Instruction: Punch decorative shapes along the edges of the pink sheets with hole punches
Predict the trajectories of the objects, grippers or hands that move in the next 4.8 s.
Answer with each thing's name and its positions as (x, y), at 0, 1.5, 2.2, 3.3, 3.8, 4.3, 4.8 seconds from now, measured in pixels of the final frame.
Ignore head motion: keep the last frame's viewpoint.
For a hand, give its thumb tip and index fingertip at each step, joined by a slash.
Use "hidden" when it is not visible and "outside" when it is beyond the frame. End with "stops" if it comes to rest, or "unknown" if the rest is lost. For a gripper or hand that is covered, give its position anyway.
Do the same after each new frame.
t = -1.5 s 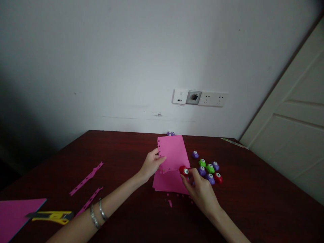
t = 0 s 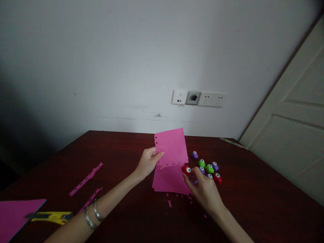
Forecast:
red craft punch: (186, 169) (215, 191) stops
pink sheet with punched edges: (171, 148) (169, 162) (168, 172) stops
purple craft punch: (169, 137) (169, 137) (169, 137) (170, 136) (171, 136) (169, 133) (164, 132)
left hand: (165, 153)/(168, 151) (163, 164)/(164, 164) (160, 169)/(156, 153) (169, 137)/(169, 135) (170, 137)/(171, 137) (168, 135)/(169, 134) (166, 136)/(167, 133)
right hand: (186, 175)/(189, 177) (220, 196)/(220, 191) (219, 194)/(224, 192) (210, 170)/(216, 179) (209, 170)/(213, 179) (208, 170)/(213, 179) (201, 171)/(207, 180)

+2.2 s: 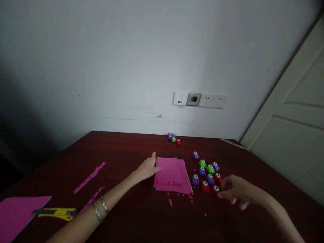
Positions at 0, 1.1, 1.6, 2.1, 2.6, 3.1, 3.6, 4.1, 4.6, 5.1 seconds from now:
purple craft punch: (170, 138) (171, 136) (172, 136) (170, 134) (165, 133) (167, 156) (177, 177) (181, 172) (179, 173) (178, 175)
left hand: (161, 168)/(157, 153) (169, 138)/(170, 135) (171, 138)/(172, 137) (169, 135)/(170, 135) (167, 136)/(168, 133) (167, 158)/(171, 157) (177, 180)/(183, 177) (166, 162)/(171, 157) (158, 158)/(159, 157) (164, 157)/(163, 157)
right hand: (219, 194)/(224, 192) (211, 170)/(216, 179) (209, 170)/(213, 179) (209, 170)/(213, 179) (201, 170)/(207, 180) (190, 170)/(191, 177) (180, 170)/(175, 176) (182, 174)/(180, 171) (179, 177)/(176, 173) (178, 178)/(176, 175)

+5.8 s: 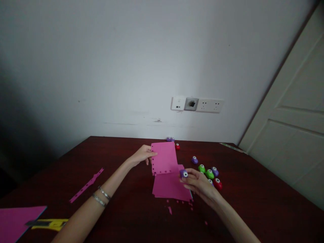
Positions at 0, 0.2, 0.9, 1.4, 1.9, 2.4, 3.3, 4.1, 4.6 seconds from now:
right hand: (183, 180)/(184, 174) (183, 179)/(185, 172) (184, 173)/(183, 172) (184, 172)/(182, 172) (183, 172)/(181, 172) (183, 172)/(182, 173) (183, 171)/(183, 172) (185, 170)/(184, 169) (187, 169)/(187, 167)

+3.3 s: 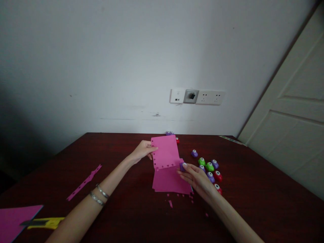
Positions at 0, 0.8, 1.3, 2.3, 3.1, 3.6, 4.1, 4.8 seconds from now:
left hand: (159, 149)/(160, 149) (160, 149)/(161, 148) (162, 150)/(162, 150) (163, 152)/(164, 152) stops
right hand: (183, 165)/(183, 166) (185, 165)/(184, 164) (188, 164)/(187, 162) (188, 163)/(189, 161) (188, 165)/(187, 163) (188, 164)/(188, 162) (188, 165)/(189, 162) (186, 166)/(185, 164)

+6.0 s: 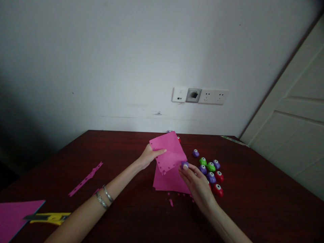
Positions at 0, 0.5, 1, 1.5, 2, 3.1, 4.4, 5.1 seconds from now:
pink sheet with punched edges: (168, 152) (169, 152) (168, 152) (168, 154) (168, 159) (166, 169) stops
purple craft punch: (184, 165) (185, 165) (183, 166) (182, 166) (180, 172) (176, 180) hidden (178, 183)
left hand: (167, 151)/(165, 144) (167, 152)/(166, 144) (166, 152)/(165, 144) (166, 154)/(167, 146) (166, 158)/(167, 154) (167, 174)/(166, 155) (169, 185)/(173, 166) (169, 168)/(171, 164)
right hand: (185, 167)/(186, 165) (187, 167)/(186, 165) (185, 167)/(184, 165) (185, 166)/(187, 161) (181, 171)/(180, 169) (177, 183)/(175, 176) unknown

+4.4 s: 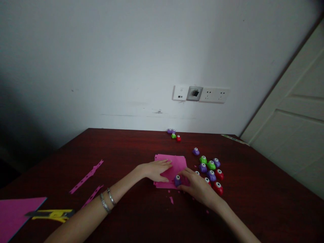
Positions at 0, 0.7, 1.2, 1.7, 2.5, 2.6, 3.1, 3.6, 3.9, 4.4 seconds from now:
left hand: (170, 183)/(173, 164) (169, 166)/(172, 162) unknown

